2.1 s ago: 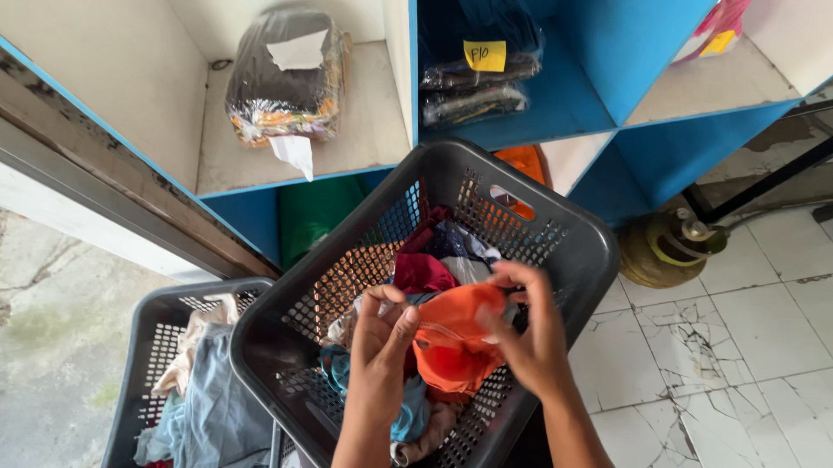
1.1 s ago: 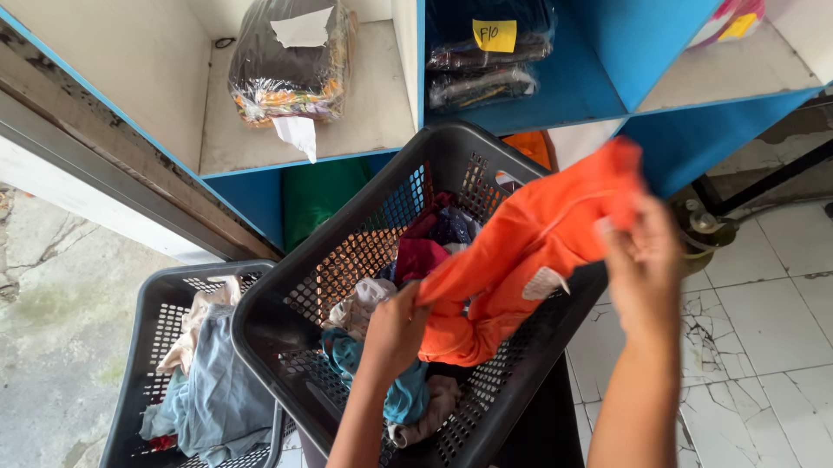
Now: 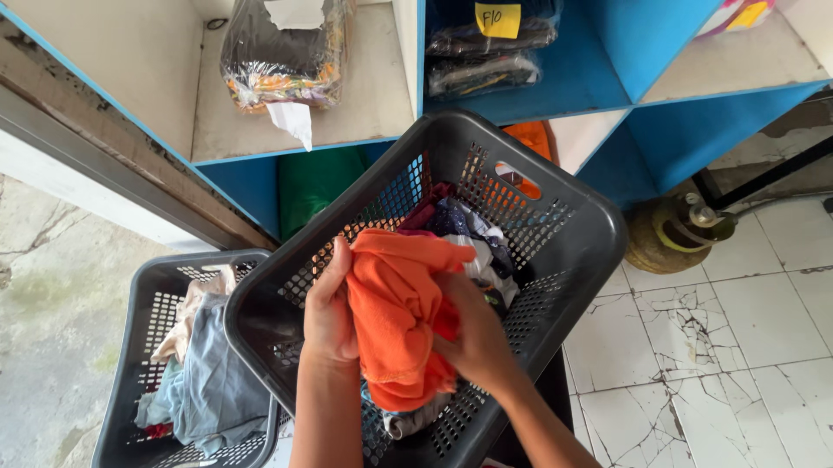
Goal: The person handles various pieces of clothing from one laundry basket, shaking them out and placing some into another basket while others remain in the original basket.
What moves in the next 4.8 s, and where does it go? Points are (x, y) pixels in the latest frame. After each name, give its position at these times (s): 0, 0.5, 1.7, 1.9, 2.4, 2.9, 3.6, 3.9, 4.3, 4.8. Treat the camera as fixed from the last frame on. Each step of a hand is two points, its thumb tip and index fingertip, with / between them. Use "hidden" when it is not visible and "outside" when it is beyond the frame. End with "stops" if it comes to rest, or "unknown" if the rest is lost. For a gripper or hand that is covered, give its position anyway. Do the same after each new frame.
orange shirt with white lettering: (401, 316) (439, 300) (456, 319) (435, 329) (461, 295) (415, 259) (467, 327) (424, 274) (398, 251) (450, 250)
left hand: (334, 241)/(376, 238) (339, 258)/(338, 260) (376, 279)/(404, 270) (401, 265)/(427, 266) (395, 266)/(391, 234) (311, 229)/(308, 214) (406, 254)/(400, 236) (306, 229)/(319, 227) (261, 175)/(281, 178) (326, 244)/(335, 246)
right hand: (423, 325)/(435, 282) (490, 284)/(486, 291) (534, 263)/(523, 263) (490, 314)/(513, 271) (495, 236)/(498, 230) (556, 190)/(557, 171) (402, 275)/(403, 247) (531, 218)/(517, 204) (529, 239)/(507, 224) (553, 261)/(526, 247)

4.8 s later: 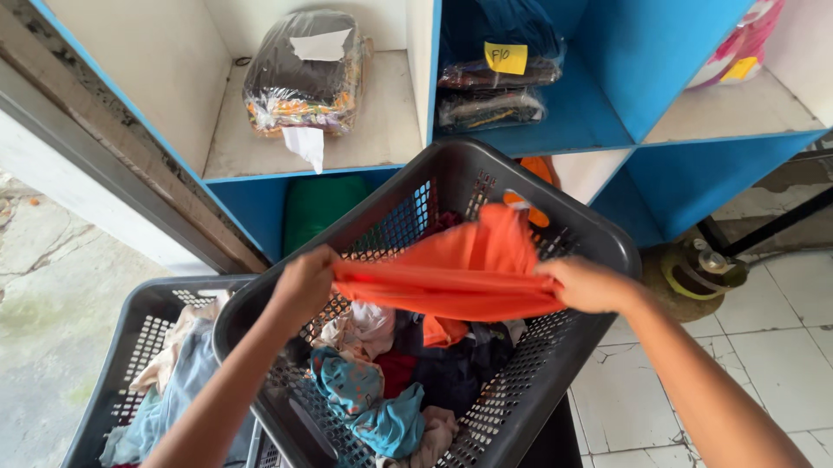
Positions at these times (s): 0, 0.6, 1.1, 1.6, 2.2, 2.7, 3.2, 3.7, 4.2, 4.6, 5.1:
orange shirt with white lettering: (453, 276) (425, 328) (427, 335) (450, 350) (443, 329) (444, 300) (451, 327) (427, 334) (467, 321) (478, 303) (472, 295)
left hand: (330, 267)/(339, 269) (386, 257)/(403, 261) (412, 297)/(418, 303) (433, 295)/(437, 301) (441, 328)/(429, 295) (389, 310)/(402, 295) (416, 292)/(437, 266) (450, 278)/(459, 266) (464, 300)/(420, 239) (468, 279)/(443, 274) (412, 243)/(410, 254)
right hand: (554, 289)/(527, 275) (442, 279)/(440, 278) (431, 328)/(427, 322) (439, 335)/(451, 309) (458, 294)/(457, 288) (465, 292)/(472, 285) (524, 246)/(520, 256) (445, 302)/(449, 287) (491, 270)/(479, 255) (503, 258)/(495, 245) (505, 226)/(513, 227)

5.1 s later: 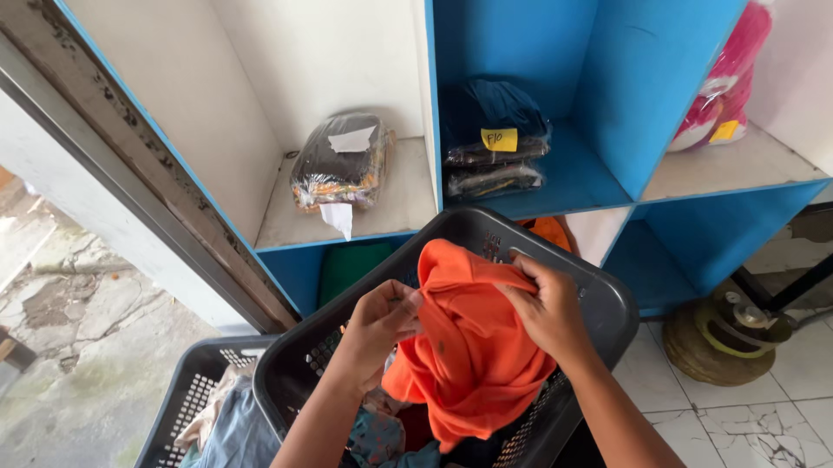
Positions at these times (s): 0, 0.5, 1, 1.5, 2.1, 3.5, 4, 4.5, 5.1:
orange shirt with white lettering: (471, 341) (499, 320) (494, 329) (502, 298) (478, 320) (431, 350) (484, 348) (399, 341) (431, 313)
left hand: (417, 295)/(417, 304) (448, 308)/(445, 313) (486, 326)/(456, 295) (458, 298)/(471, 293) (427, 315)/(420, 278) (426, 288)/(422, 290) (462, 308)/(456, 306) (421, 287)/(430, 283) (443, 315)/(422, 266)
right hand: (498, 281)/(505, 282) (526, 276)/(547, 286) (522, 265)/(537, 275) (545, 243)/(571, 249) (544, 280)/(538, 281) (464, 314)/(457, 306) (475, 290)/(479, 299) (461, 314)/(467, 308) (459, 319)/(463, 296)

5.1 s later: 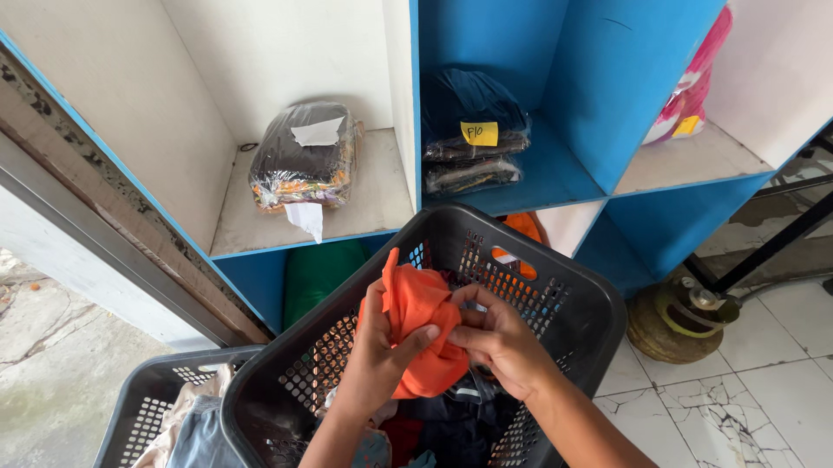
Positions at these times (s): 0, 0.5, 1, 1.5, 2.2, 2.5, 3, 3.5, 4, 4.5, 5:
orange shirt with white lettering: (419, 328) (425, 354) (431, 345) (440, 343) (486, 320) (429, 374) (445, 370) (379, 355) (350, 373) (399, 403) (396, 407)
left hand: (434, 330)/(407, 277) (391, 313)/(381, 280) (363, 293)/(366, 281) (416, 331)/(421, 291) (407, 343)/(415, 334) (402, 323)/(402, 313) (418, 368)/(410, 361) (349, 271)/(359, 270) (392, 298)/(382, 312) (404, 305)/(416, 312) (398, 310)/(413, 319)
right hand: (450, 332)/(452, 306) (499, 297)/(520, 280) (525, 289)/(546, 277) (448, 332)/(484, 286) (563, 238)/(564, 263) (467, 317)/(478, 291) (473, 305)/(493, 285) (430, 446)/(431, 430) (439, 337)/(436, 325) (430, 377)/(434, 350) (431, 373)/(435, 370)

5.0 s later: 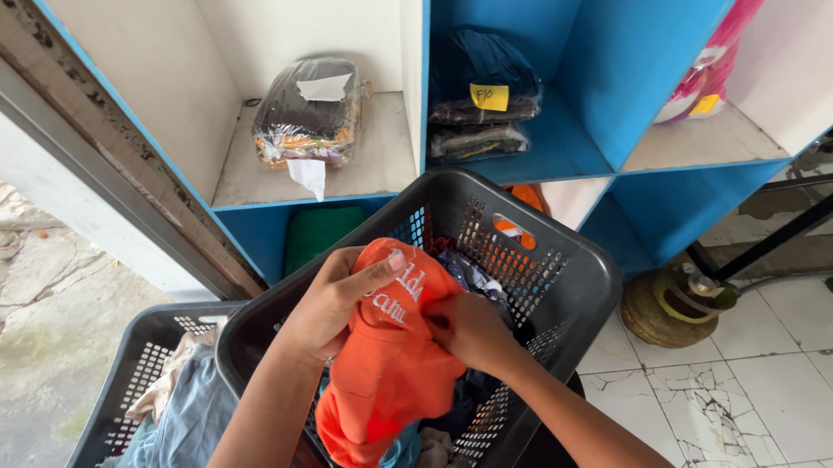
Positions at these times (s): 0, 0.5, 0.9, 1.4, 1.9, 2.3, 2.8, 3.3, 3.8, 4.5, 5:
orange shirt with white lettering: (391, 354) (424, 320) (487, 317) (438, 312) (437, 318) (446, 336) (436, 330) (523, 276) (422, 331) (392, 277) (438, 314)
left hand: (397, 256)/(412, 268) (383, 246)/(359, 231) (474, 289)/(459, 286) (389, 250)/(417, 239) (409, 248)/(426, 257) (476, 291)/(439, 240) (419, 264)/(413, 247) (431, 319)/(425, 294) (420, 286)/(404, 278) (255, 264)/(254, 229) (344, 336)/(334, 324)
right hand: (427, 327)/(431, 325) (527, 249)/(512, 254) (508, 241)/(503, 265) (469, 278)/(479, 259) (440, 301)/(457, 289) (474, 261)/(481, 260) (459, 313)/(462, 275) (598, 206)/(612, 200) (465, 295)/(477, 242) (532, 220)/(518, 203) (513, 258)/(492, 246)

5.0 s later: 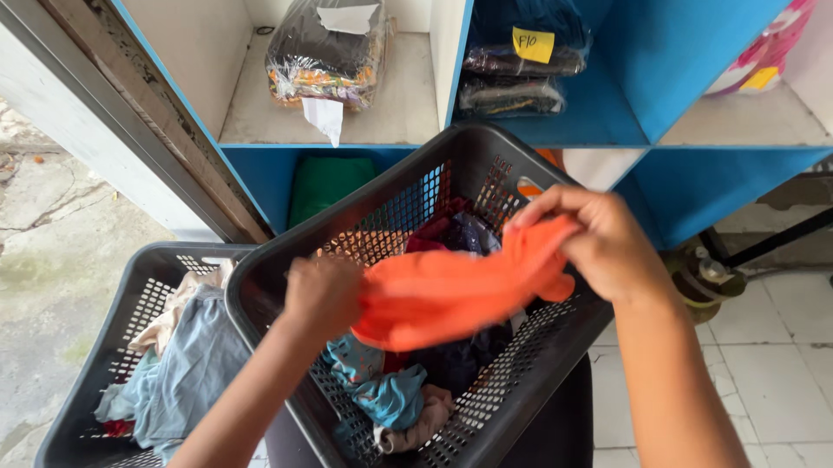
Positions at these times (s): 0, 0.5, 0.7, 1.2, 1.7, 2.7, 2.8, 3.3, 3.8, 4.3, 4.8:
orange shirt with white lettering: (456, 289) (433, 323) (403, 329) (489, 282) (412, 320) (423, 327) (423, 325) (441, 309) (463, 277) (493, 281) (495, 286)
left hand: (352, 301)/(342, 288) (407, 257)/(413, 252) (434, 268)/(428, 254) (416, 260)/(434, 243) (418, 253)/(430, 244) (421, 233)/(442, 239) (420, 235)/(441, 240) (430, 262)/(421, 227) (464, 308)/(469, 292) (459, 298)/(442, 274) (410, 231)/(420, 239)
right hand: (547, 238)/(527, 223) (507, 267)/(510, 213) (431, 301)/(420, 267) (564, 196)/(545, 189) (448, 280)/(451, 273) (453, 311)/(465, 282) (453, 314)/(461, 281) (483, 274)/(474, 287) (502, 251)/(502, 255) (542, 235)/(530, 234) (597, 269)/(613, 257)

